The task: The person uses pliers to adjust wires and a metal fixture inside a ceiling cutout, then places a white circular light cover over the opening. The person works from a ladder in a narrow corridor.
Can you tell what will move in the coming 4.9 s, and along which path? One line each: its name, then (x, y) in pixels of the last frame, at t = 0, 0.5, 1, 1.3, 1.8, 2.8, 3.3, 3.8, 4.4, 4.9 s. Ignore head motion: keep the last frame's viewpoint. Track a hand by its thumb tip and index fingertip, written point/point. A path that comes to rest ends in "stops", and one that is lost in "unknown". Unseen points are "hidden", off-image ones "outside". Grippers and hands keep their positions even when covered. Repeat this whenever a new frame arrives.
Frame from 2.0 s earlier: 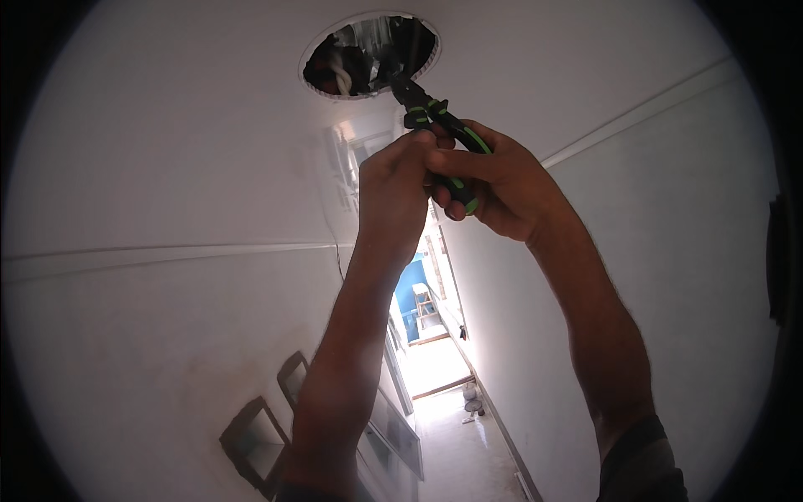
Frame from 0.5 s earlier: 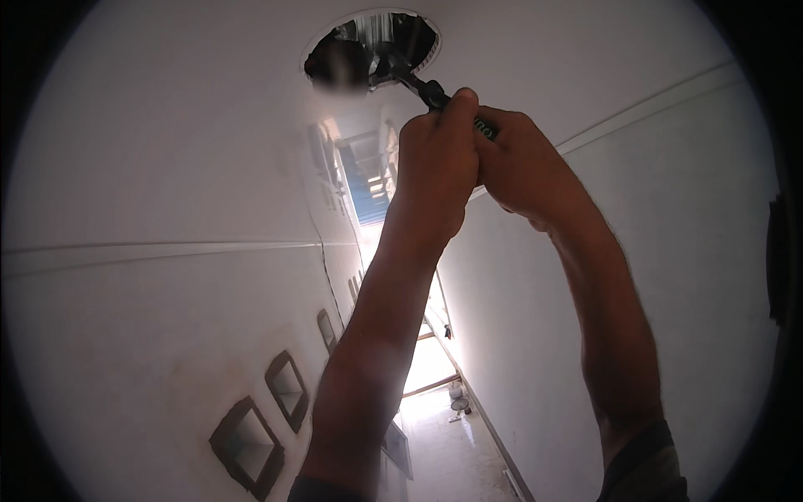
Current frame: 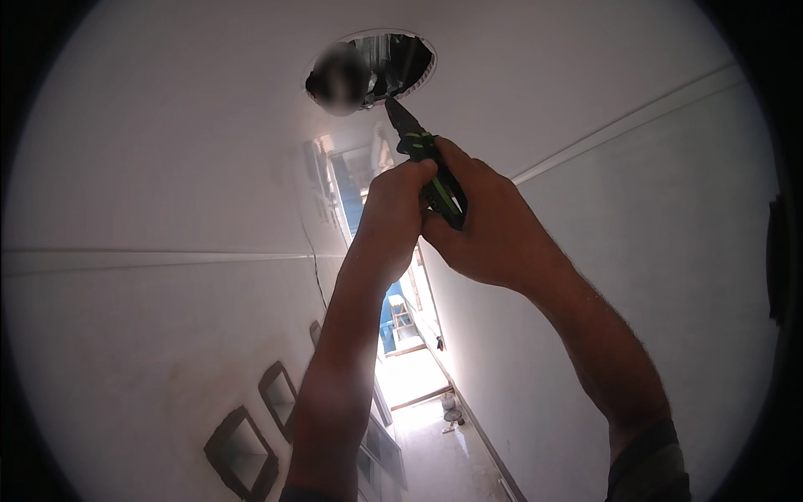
black and green pliers: (424, 153) (425, 154) (419, 147) (422, 140) (428, 133) (422, 125) (425, 128) (460, 130) (449, 107) (352, 133)
left hand: (422, 161)/(439, 173) (431, 162)/(447, 188) (410, 163)/(421, 159) (413, 155)/(421, 157) (508, 177)/(444, 170) (469, 136)/(450, 151) (468, 141)/(452, 153) (457, 121)/(475, 147) (509, 221)/(522, 202) (448, 470)/(448, 463)
right hand: (436, 214)/(435, 155) (437, 205)/(431, 175) (443, 176)/(421, 191) (443, 163)/(422, 179) (422, 180)/(418, 164) (433, 136)/(411, 139) (435, 136)/(420, 146) (473, 166)/(477, 134) (513, 36)/outside (305, 128)/(318, 114)

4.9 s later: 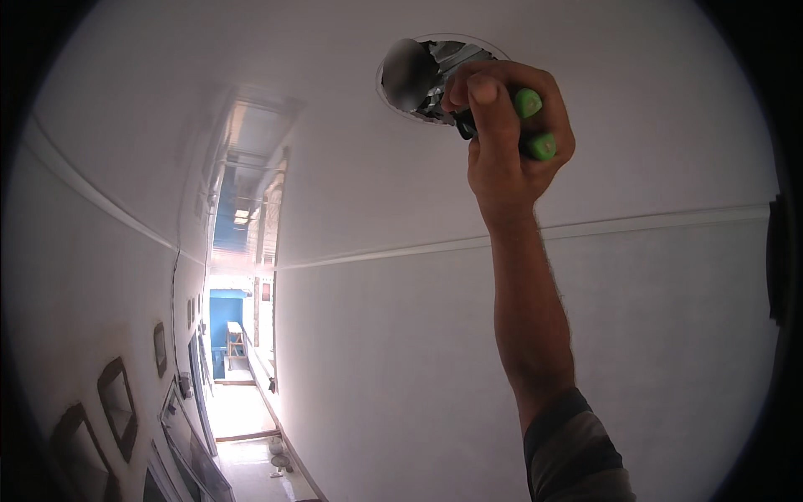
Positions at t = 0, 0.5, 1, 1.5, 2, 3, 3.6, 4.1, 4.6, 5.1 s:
black and green pliers: (508, 122) (510, 124) (525, 145) (520, 150) (502, 131) (518, 129) hidden hidden hidden hidden
left hand: outside outside outside outside outside outside outside outside (265, 309)/(254, 261) (388, 88)/(365, 89)
right hand: (471, 81)/(479, 82) (489, 82)/(490, 80) (544, 130)/(531, 115) (489, 119)/(503, 111) (454, 106)/(460, 99) (483, 103)/(492, 96) (419, 500)/outside outside outside outside

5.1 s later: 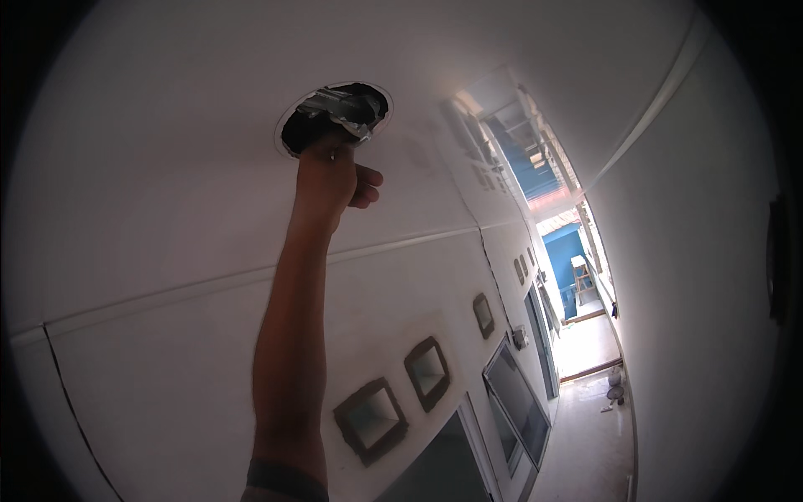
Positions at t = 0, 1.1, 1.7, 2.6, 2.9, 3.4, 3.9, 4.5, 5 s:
left hand: (337, 150)/(347, 146) (339, 133)/(329, 143) (209, 11)/outside (388, 108)/(392, 133) (392, 115)/(396, 141) (398, 136)/(398, 160) (330, 148)/(337, 144) (348, 145)/(340, 143) (342, 138)/(341, 144)

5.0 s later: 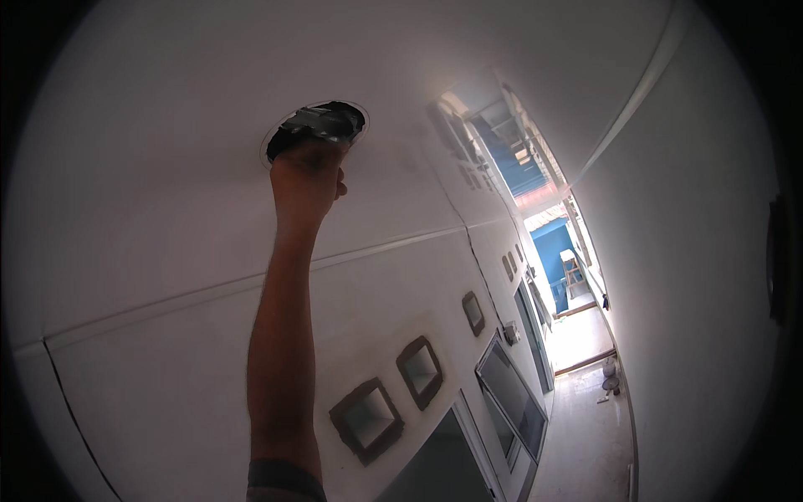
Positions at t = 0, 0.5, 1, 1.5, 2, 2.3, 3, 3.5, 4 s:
black and green pliers: hidden hidden hidden hidden hidden hidden hidden (548, 472) (531, 477)
left hand: (341, 147)/(340, 153) (340, 144)/(349, 137) (336, 144)/(349, 146) (315, 148)/(318, 152) (323, 145)/(332, 163) (311, 147)/(318, 161) (336, 153)/(330, 152) (358, 135)/(350, 146) (349, 144)/(345, 145)
right hand: outside outside outside outside outside outside (586, 498)/(578, 497) (567, 478)/(560, 478) (556, 483)/(552, 472)

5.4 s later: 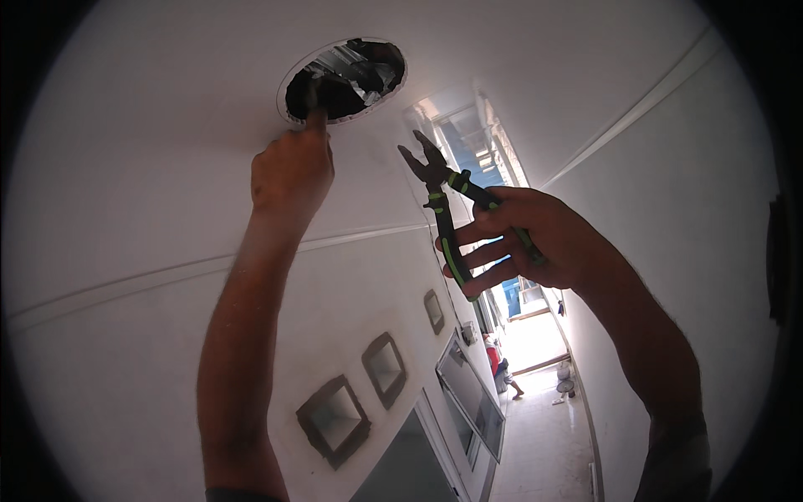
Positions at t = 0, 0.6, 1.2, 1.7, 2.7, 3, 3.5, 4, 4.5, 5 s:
black and green pliers: (453, 201) (421, 133) (418, 141) (400, 144) (401, 146) (401, 145) (417, 148) (402, 148) (398, 142) (397, 141)
left hand: (320, 141)/(312, 120) (322, 143)/(319, 107) (333, 128)/(334, 99) (331, 127)/(340, 96) (328, 134)/(330, 111) (355, 150)/(345, 142) (397, 163)/(404, 181) (415, 146)/(417, 178) (389, 149)/(413, 163) (374, 137)/(430, 145)
right hand: (480, 214)/(468, 219) (452, 125)/(451, 141) (421, 153)/(392, 166) (378, 175)/(379, 180) (404, 164)/(397, 178) (404, 157)/(396, 169) (423, 166)/(415, 178) (400, 151)/(398, 172) (395, 153)/(399, 174) (394, 148)/(392, 164)

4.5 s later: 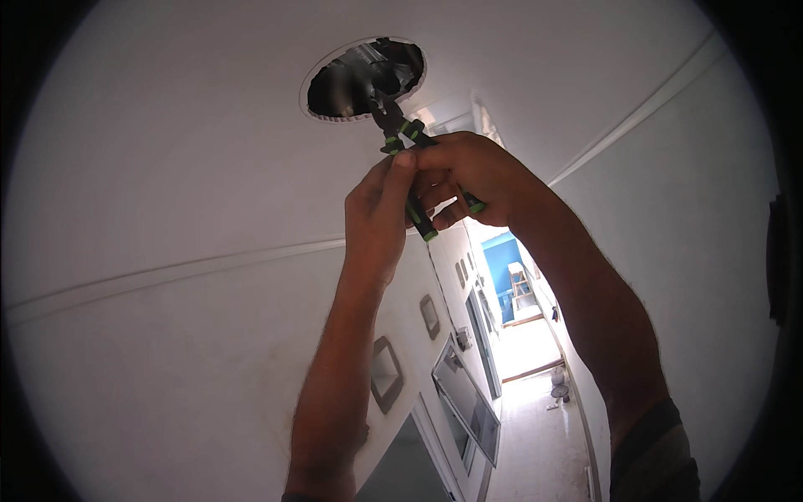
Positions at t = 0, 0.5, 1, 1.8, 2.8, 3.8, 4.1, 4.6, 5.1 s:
black and green pliers: (406, 143) (407, 142) (421, 128) (425, 120) (416, 86) (410, 152) (392, 233) (433, 496) hidden
left hand: (399, 149)/(419, 164) (385, 138)/(436, 147) (403, 138)/(443, 124) (399, 173)/(444, 186) (417, 153)/(477, 139) (396, 153)/(434, 155) (353, 185)/(383, 186) (442, 496)/outside unknown
right hand: (405, 154)/(406, 175) (405, 148)/(400, 164) (445, 176)/(450, 119) (452, 166)/(456, 127) (441, 93)/(426, 74) (400, 195)/(423, 165) (369, 229)/(376, 208) (530, 485)/(536, 474) outside

